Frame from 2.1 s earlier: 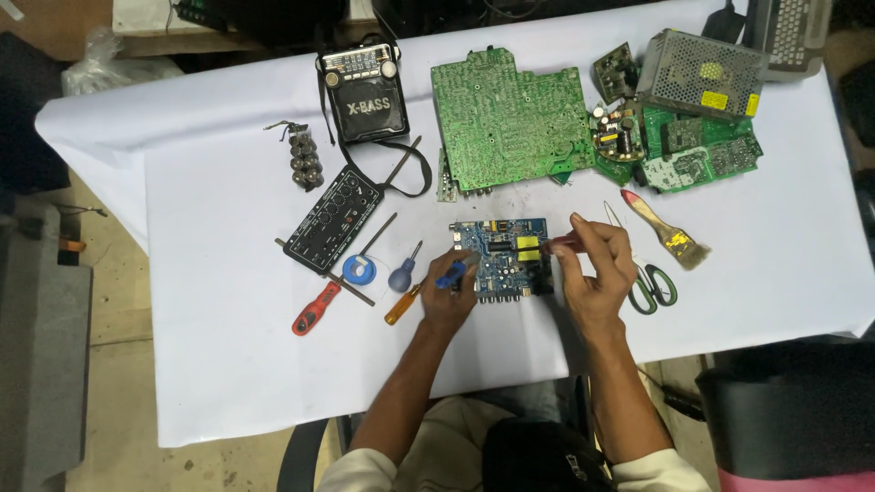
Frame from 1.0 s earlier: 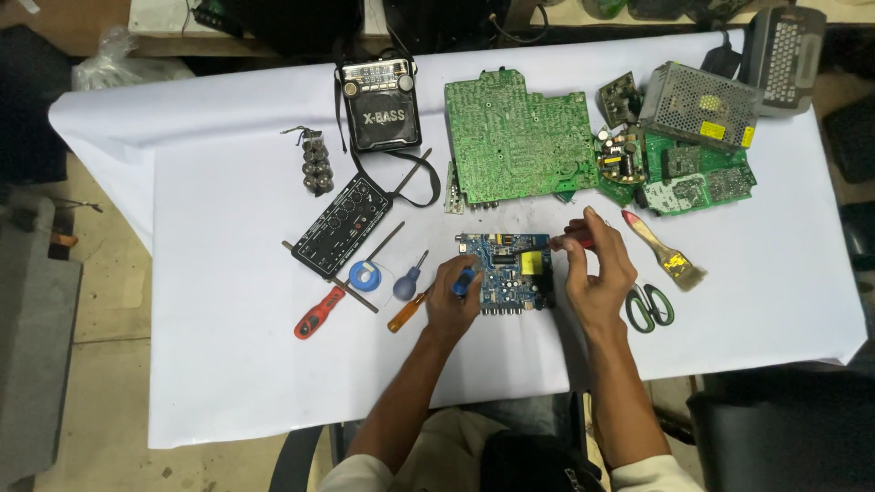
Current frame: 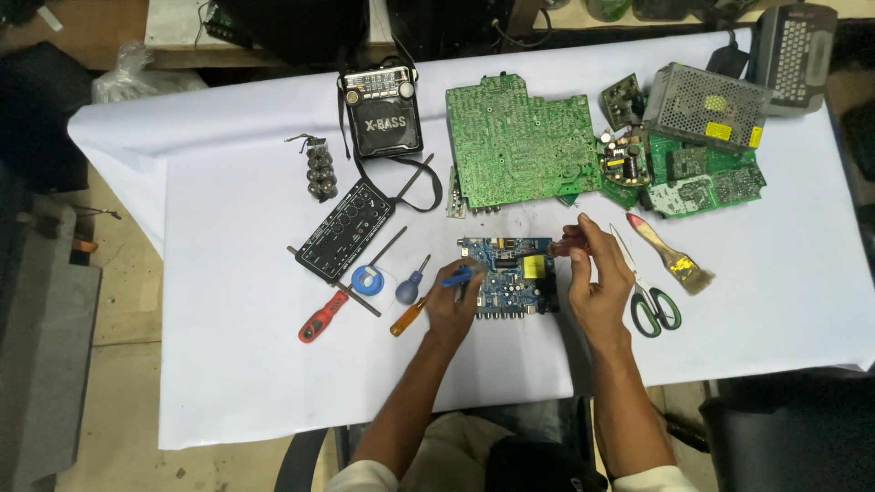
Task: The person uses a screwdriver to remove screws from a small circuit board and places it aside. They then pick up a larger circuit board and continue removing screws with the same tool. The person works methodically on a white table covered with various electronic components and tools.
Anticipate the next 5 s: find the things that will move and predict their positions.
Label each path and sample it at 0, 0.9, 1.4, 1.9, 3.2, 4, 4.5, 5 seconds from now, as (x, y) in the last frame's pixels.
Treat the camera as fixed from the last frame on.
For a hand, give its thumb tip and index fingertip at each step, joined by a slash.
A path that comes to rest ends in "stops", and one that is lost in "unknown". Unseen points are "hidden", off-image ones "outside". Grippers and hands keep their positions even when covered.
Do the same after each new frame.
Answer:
blue-handled screwdriver: (461, 277) (465, 268) (458, 253) (464, 255) (461, 257) (473, 261) (471, 264) (468, 268)
left hand: (486, 272)/(475, 266) (486, 267)/(487, 255) (471, 256)/(485, 259) (481, 253)/(486, 259) (477, 258)/(478, 262) (492, 265)/(492, 245) (495, 270)/(495, 254) (490, 272)/(488, 263)

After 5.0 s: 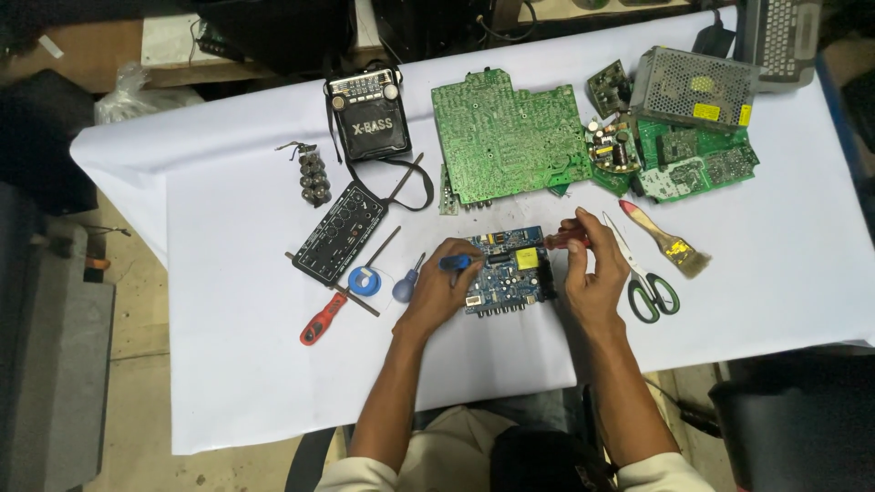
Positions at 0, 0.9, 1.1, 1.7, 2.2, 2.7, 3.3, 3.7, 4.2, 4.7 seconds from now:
blue-handled screwdriver: (461, 262) (457, 247) (447, 244) (452, 244) (441, 253) (452, 266) (447, 299) (433, 265) (444, 271) (434, 264)
dark red-handled screwdriver: (562, 239) (561, 238) (562, 239) (563, 239) (561, 239) (558, 242) (556, 244) (558, 243) (559, 246) (553, 256)
orange-handled screwdriver: (413, 311) (413, 311) (413, 311) (413, 311) (413, 311) (413, 311) (413, 311) (398, 298) stops
left hand: (483, 266)/(481, 257) (467, 252)/(476, 244) (463, 250)/(471, 244) (466, 245)/(476, 246) (456, 259)/(466, 256) (465, 269)/(472, 266) (464, 296)/(465, 290) (451, 264)/(455, 261) (461, 267)/(466, 263) (454, 261)/(457, 257)
right hand: (575, 238)/(579, 210) (576, 238)/(583, 211) (578, 239)/(585, 212) (578, 239)/(584, 212) (571, 240)/(576, 214) (573, 245)/(579, 216) (571, 243)/(577, 217) (574, 243)/(582, 218) (572, 247)/(583, 222) (568, 256)/(575, 234)

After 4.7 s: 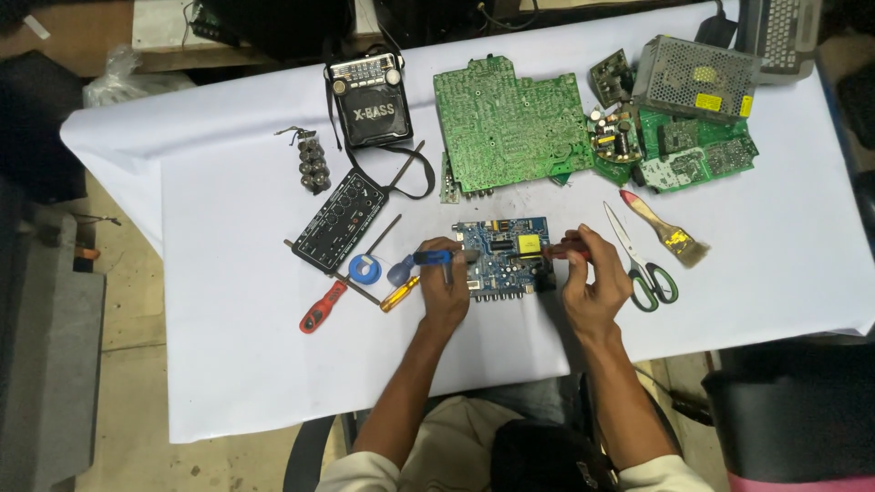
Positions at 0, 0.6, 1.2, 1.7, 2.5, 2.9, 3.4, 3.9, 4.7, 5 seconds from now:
blue-handled screwdriver: (437, 257) (461, 262) (458, 257) (465, 270) (453, 279) (455, 277) (453, 273) (462, 266) stops
dark red-handled screwdriver: (561, 250) (556, 252) (561, 250) (568, 245) (562, 247) (558, 240) (551, 240) (561, 238) (563, 230) (561, 227)
left hand: (458, 254)/(460, 250) (483, 260)/(478, 255) (482, 256)/(481, 250) (488, 260)/(479, 252) (479, 265)/(469, 256) (482, 267)/(473, 256) (483, 262)/(474, 250) (493, 256)/(484, 245) stops
right hand: (576, 250)/(583, 227) (568, 253)/(576, 230) (574, 249)/(583, 226) (568, 248)/(598, 219) (563, 248)/(592, 226) (555, 239)/(580, 217) (550, 241)/(573, 220) (563, 240)/(588, 217) (566, 230)/(589, 204) (557, 227)/(575, 199)

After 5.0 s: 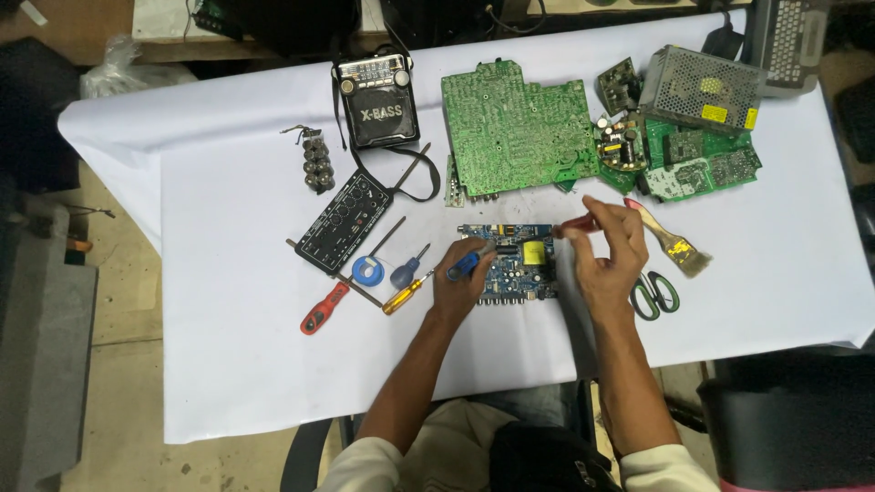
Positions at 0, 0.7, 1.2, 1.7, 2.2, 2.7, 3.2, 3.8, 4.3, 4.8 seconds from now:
blue-handled screwdriver: (466, 264) (469, 263) (465, 261) (451, 263) (447, 262) (459, 268) (467, 274) (454, 267) (464, 272) (465, 271)
dark red-handled screwdriver: (573, 227) (575, 230) (581, 229) (594, 241) (559, 259) (556, 260) (547, 263) (553, 263) (558, 261) (549, 268)
left hand: (497, 253)/(486, 245) (496, 252)/(485, 245) (493, 248)/(484, 244) (480, 251)/(473, 246) (478, 250)/(470, 245) (481, 253)/(475, 248) (492, 258)/(484, 256) (481, 260)/(472, 262) (492, 262)/(478, 262) (490, 260)/(479, 262)
right hand: (568, 227)/(588, 200) (567, 234)/(588, 202) (582, 234)/(619, 199) (593, 247)/(639, 216) (553, 265)/(579, 231) (553, 263)/(568, 228) (555, 268)/(560, 244) (560, 264)/(568, 238) (557, 264)/(568, 236) (551, 274)/(557, 251)

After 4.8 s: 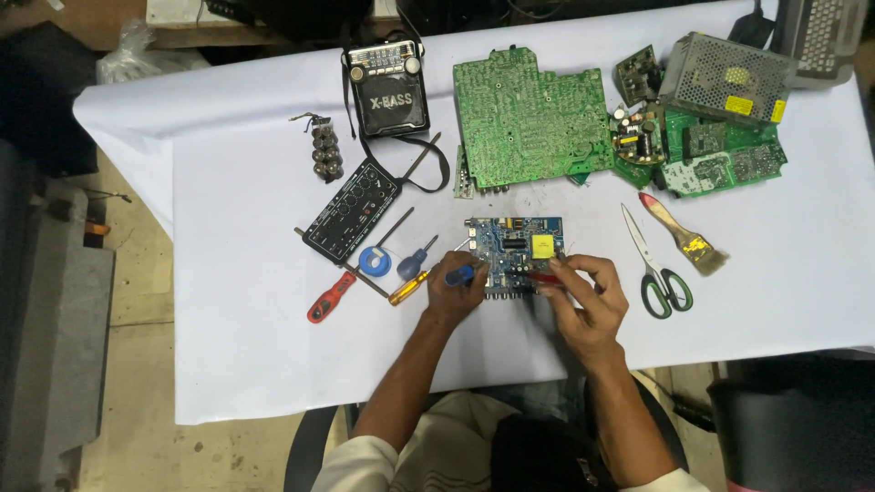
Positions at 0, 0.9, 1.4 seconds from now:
right hand: (548, 284)/(554, 261) (556, 279)/(554, 253) (565, 279)/(574, 259)

